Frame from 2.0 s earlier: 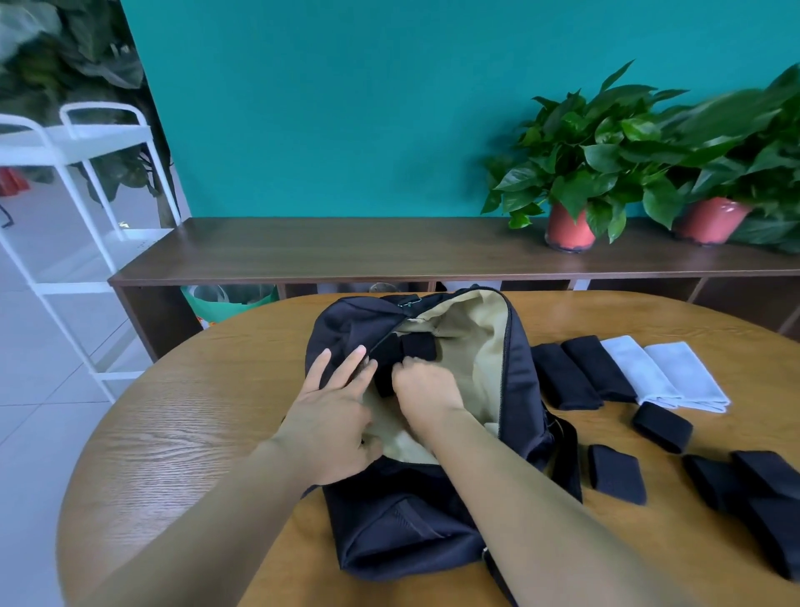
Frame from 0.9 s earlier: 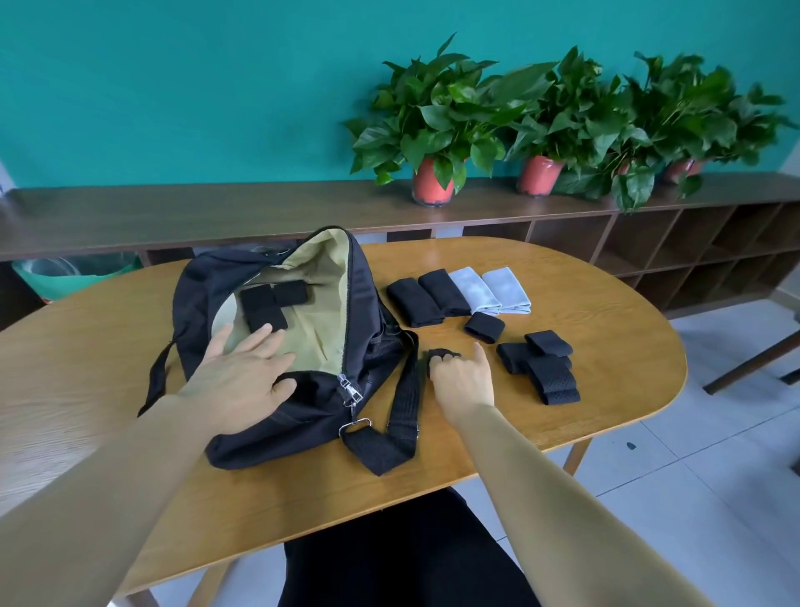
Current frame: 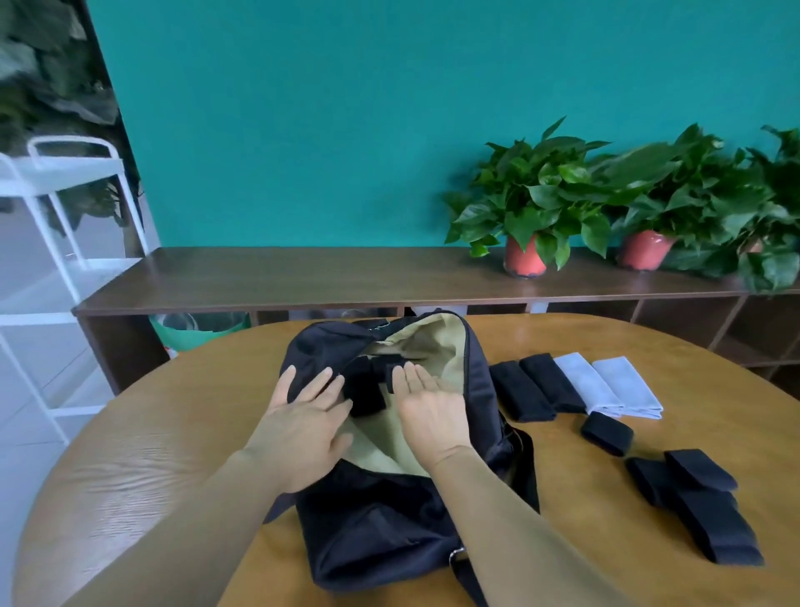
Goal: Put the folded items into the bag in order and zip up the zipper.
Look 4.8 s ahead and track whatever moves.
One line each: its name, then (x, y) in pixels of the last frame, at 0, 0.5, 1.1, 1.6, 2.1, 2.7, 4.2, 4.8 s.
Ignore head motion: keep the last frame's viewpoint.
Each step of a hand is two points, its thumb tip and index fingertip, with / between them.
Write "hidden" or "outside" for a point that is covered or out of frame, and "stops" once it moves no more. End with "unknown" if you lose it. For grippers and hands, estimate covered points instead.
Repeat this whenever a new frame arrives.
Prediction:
small folded black band: (398, 377) (392, 394) stops
small folded black band: (606, 433) (606, 433) (606, 433) (606, 433) (606, 433) (606, 433) (553, 466) (435, 409)
left hand: (353, 423)/(359, 386) (341, 451)/(336, 426) (338, 457)/(331, 434) (343, 450)/(345, 411) (353, 443)/(357, 398) (407, 454)/(406, 414) (373, 442)/(373, 406) (333, 413)/(333, 360)
right hand: (412, 404)/(401, 400) (406, 450)/(406, 413) (414, 460)/(410, 439) (413, 415)/(403, 412) (409, 404)/(399, 400) (470, 401)/(461, 379) (578, 497)/(560, 472) (423, 390)/(406, 371)

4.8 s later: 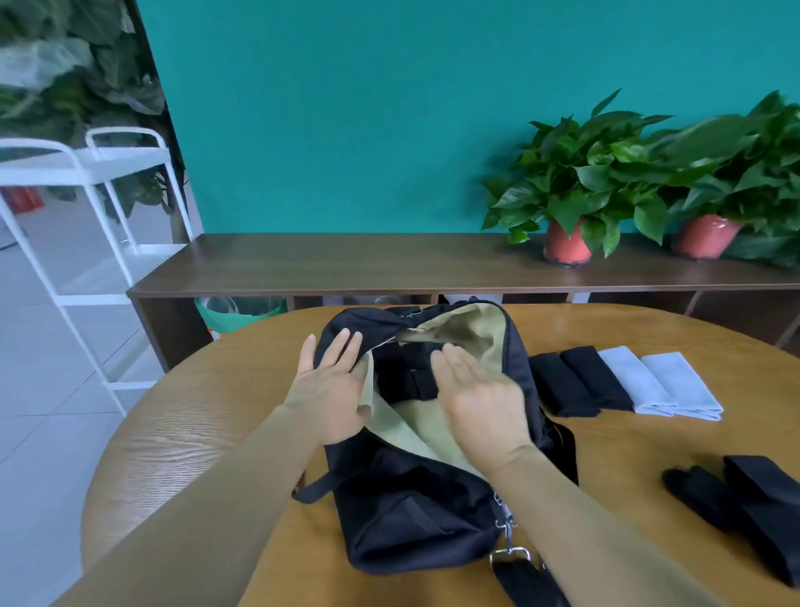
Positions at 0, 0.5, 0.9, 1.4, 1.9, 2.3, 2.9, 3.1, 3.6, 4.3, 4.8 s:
black duffel bag with beige lining: (428, 438) (419, 431) (416, 425) (417, 433) (413, 432) (414, 426) (417, 426) (417, 429) (419, 433) (421, 435) (412, 433)
small folded black band: (469, 399) (390, 357) (383, 357) stops
small folded black band: (778, 532) (778, 532) (778, 532) (778, 532) (778, 532) (778, 532) (699, 517) (642, 514) (641, 525) (634, 509) (502, 409)
small folded black band: (700, 494) (700, 494) (700, 494) (700, 494) (700, 494) (671, 485) (627, 471) (578, 469) (569, 474) stops
small folded black band: (762, 479) (762, 479) (762, 479) (762, 479) (762, 479) (762, 479) (682, 460) (624, 454) (607, 447) stops
small folded black band: outside outside outside outside outside outside (695, 543) (663, 535) hidden hidden (638, 512)
left hand: (368, 399)/(367, 346) (363, 402)/(359, 326) (361, 406)/(356, 329) (362, 416)/(363, 338) (409, 441)/(412, 377) (466, 448)/(474, 397) (475, 452)/(480, 403) (462, 451)/(471, 405) (446, 442)/(443, 396) (415, 429)/(413, 385) (360, 402)/(363, 357)
right hand: (460, 381)/(442, 360) (397, 390)/(393, 366) (386, 395)/(384, 376) (385, 362)/(385, 334) (470, 405)/(461, 370) (661, 444)/(679, 409) (640, 481)/(659, 454) (579, 476)/(601, 448) (615, 532)/(599, 470) (639, 531)/(620, 499) (460, 422)/(444, 379)

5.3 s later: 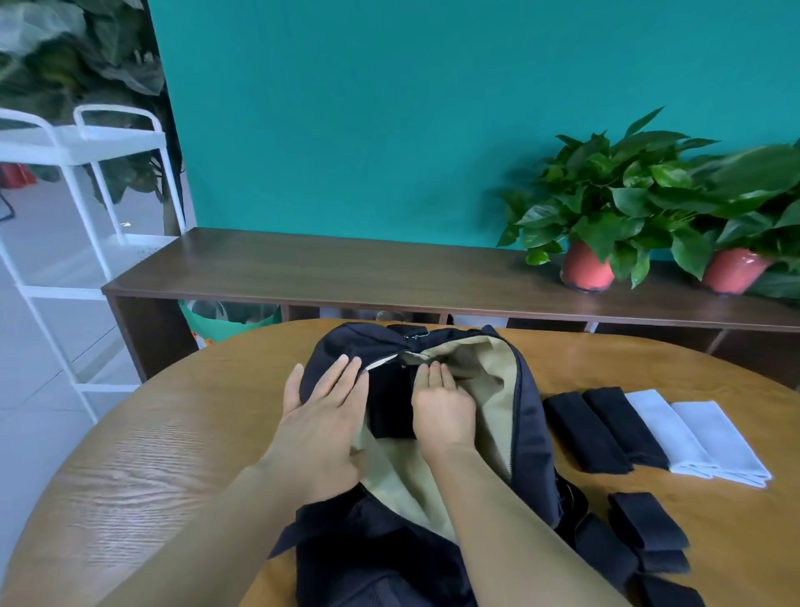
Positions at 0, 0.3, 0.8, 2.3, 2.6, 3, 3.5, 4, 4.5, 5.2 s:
black duffel bag with beige lining: (422, 476) (424, 469) (423, 472) (430, 495) (430, 494) (426, 490) stops
small folded black band: (605, 551) (605, 551) (605, 551) (605, 557) (605, 557) (600, 483) (397, 422) (386, 412) stops
left hand: (362, 441)/(365, 359) (359, 459)/(365, 375) (361, 450)/(364, 366) (424, 540)/(416, 481) (407, 515)/(401, 468) (382, 479)/(372, 468) (362, 476)/(352, 457) (358, 496)/(358, 457) (362, 487)/(357, 459) (375, 484)/(375, 445)
right hand: (427, 445)/(430, 403) (414, 416)/(420, 403) (417, 389)/(412, 358) (618, 594)/(594, 556) outside/(625, 599) (640, 529)/(605, 494) (425, 452)/(412, 442) (399, 475)/(398, 444) (387, 458)/(395, 425) (407, 436)/(404, 394)

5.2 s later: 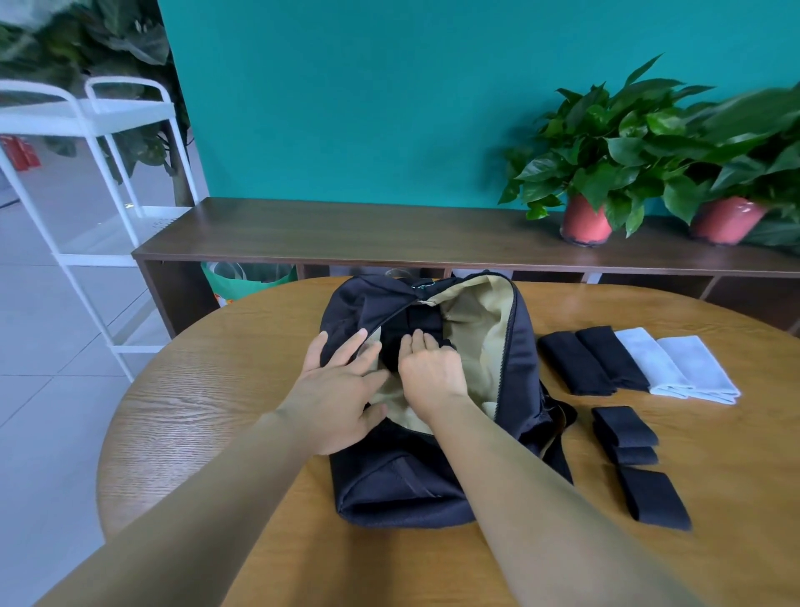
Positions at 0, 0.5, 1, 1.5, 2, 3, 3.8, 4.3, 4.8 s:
small folded black band: (624, 426) (624, 428) (624, 430) (665, 408) (546, 316) (434, 344) (429, 348) stops
left hand: (391, 396)/(390, 369) (450, 418)/(449, 389) (470, 426)/(462, 401) (450, 415)/(447, 386) (422, 405)/(424, 379) (386, 391)/(389, 353) (388, 392)/(390, 354) (415, 409)/(417, 374) (471, 434)/(466, 406)
right hand: (417, 365)/(413, 331) (587, 408)/(567, 380) (645, 451)/(628, 431) (689, 433)/(673, 425) (589, 362)/(565, 317) (439, 379)/(437, 367) (432, 358)/(429, 329) (452, 360)/(441, 325) (658, 535)/(638, 472)

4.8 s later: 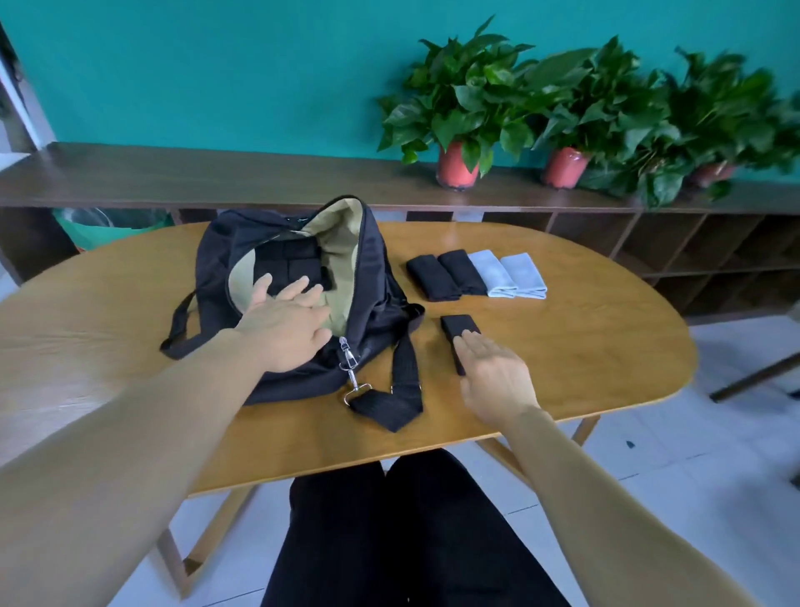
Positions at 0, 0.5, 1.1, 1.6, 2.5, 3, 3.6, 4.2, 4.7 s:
small folded black band: (464, 360) (468, 364) (350, 297) (270, 252) (272, 251) (272, 251) (272, 251) hidden hidden
small folded black band: (459, 327) (459, 327) (459, 327) (459, 327) (459, 327) (459, 337) (460, 350) (454, 358) hidden
left hand: (327, 323)/(328, 307) (310, 321)/(313, 303) (250, 292)/(253, 270) (244, 277)/(244, 223) (262, 290)/(267, 241) (335, 305)/(345, 268) (335, 316)/(347, 279) (293, 313)/(305, 276) (246, 283)/(255, 252)
right hand: (471, 380)/(460, 341) (484, 374)/(478, 374) (326, 298)/(309, 270) (279, 271)/(277, 266) (287, 264)/(288, 242) (449, 324)/(435, 304) (480, 360)/(464, 357) (470, 365)/(460, 351) (396, 253)/(386, 242)

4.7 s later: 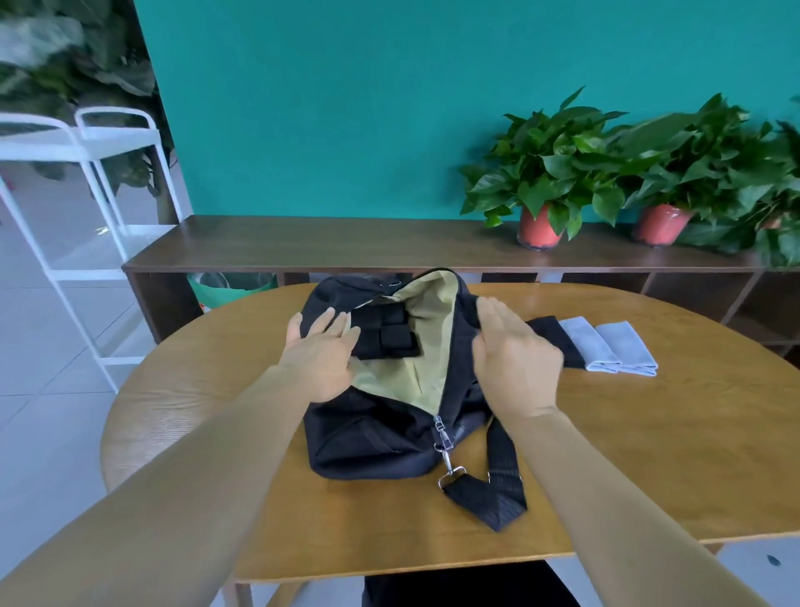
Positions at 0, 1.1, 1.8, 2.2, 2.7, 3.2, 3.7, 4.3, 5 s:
black duffel bag with beige lining: (394, 375) (391, 380) (394, 377) (397, 380) (414, 379) stops
long folded black cloth: (522, 346) (522, 346) (522, 346) (522, 346) (520, 341) (523, 368) (582, 409) (567, 412) (469, 331)
left hand: (348, 354)/(356, 323) (350, 359)/(360, 322) (376, 380)/(352, 406) (383, 376)/(365, 385) (508, 345)/(501, 322) (525, 356)/(531, 335) (574, 393)/(568, 381) (559, 399)/(542, 395) (456, 320)/(452, 315)
right hand: (501, 335)/(490, 322) (395, 336)/(390, 311) (429, 401)/(435, 401) (434, 384)/(437, 378) (531, 383)/(526, 368) (548, 381)/(546, 382) (623, 405)/(638, 417) (610, 410)/(619, 417) (512, 325)/(522, 323)

